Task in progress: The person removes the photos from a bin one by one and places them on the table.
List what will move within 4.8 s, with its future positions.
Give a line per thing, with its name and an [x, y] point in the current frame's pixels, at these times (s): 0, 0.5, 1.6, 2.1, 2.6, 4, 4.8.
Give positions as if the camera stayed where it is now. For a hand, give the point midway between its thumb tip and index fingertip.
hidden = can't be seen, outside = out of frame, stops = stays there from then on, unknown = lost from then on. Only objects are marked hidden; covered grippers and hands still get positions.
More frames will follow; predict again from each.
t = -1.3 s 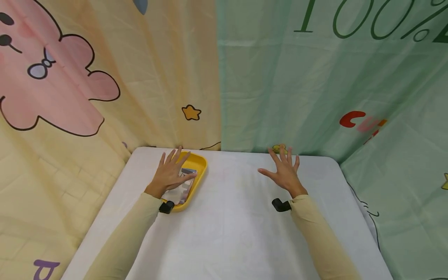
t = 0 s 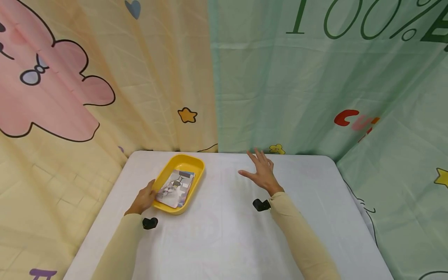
yellow plastic bin: [179, 184] [181, 185] [197, 190] [201, 192] stops
pale gray and white photo: [176, 189] [177, 190] [195, 196] [198, 198] stops
left hand: [152, 187] [153, 191] [171, 200] [177, 201] [187, 204] stops

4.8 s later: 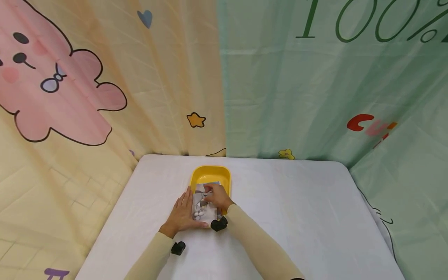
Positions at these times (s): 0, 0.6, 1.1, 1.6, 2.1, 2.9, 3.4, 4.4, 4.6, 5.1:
pale gray and white photo: [205, 203] [205, 206] [207, 204] [216, 197] [242, 186] [251, 187] stops
right hand: [202, 193] [205, 197] [211, 192] [225, 183] [249, 171] [259, 175] [248, 172] [214, 182] [209, 185] [204, 187]

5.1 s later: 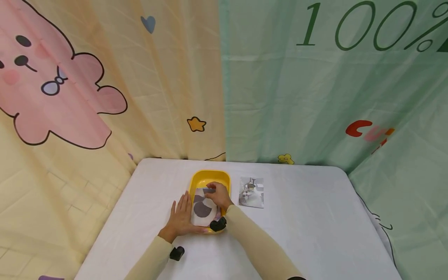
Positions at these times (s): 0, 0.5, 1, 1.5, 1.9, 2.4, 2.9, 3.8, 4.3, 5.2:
photo with dark purple and white round shapes: [205, 208] [204, 207] [204, 211] [204, 208] [208, 208] [214, 202] [233, 190] [279, 190] [280, 193] [281, 194]
right hand: [204, 192] [205, 194] [204, 196] [207, 193] [210, 190] [220, 184] [242, 173] [286, 173] [288, 177] [256, 178]

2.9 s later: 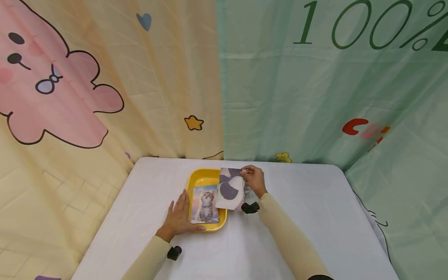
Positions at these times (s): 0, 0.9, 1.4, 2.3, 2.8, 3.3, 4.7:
photo with dark purple and white round shapes: [230, 189] [277, 188] [278, 191] stops
right hand: [239, 172] [283, 171] [285, 175] [253, 177] [230, 178] [211, 181] [200, 199]

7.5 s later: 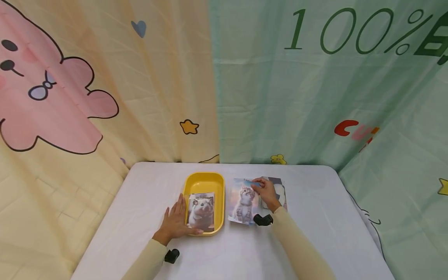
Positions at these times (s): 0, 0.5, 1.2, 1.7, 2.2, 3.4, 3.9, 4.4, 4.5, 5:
photo of a kitten against a pastel sky: [244, 201] [274, 199] [306, 201] stops
right hand: [250, 184] [280, 183] [310, 185] [312, 186] [297, 183] [230, 182] [210, 186] [202, 190] [202, 190] [199, 197]

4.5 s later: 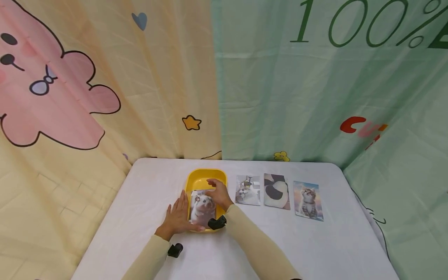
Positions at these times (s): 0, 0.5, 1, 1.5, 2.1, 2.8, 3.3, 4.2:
photo of a white hamster: [203, 209] [203, 209] [202, 209] [202, 208] [220, 195] [246, 211] [245, 224] [246, 222]
right hand: [204, 187] [201, 194] [199, 197] [203, 193] [225, 181] [249, 198] [247, 209] [235, 194]

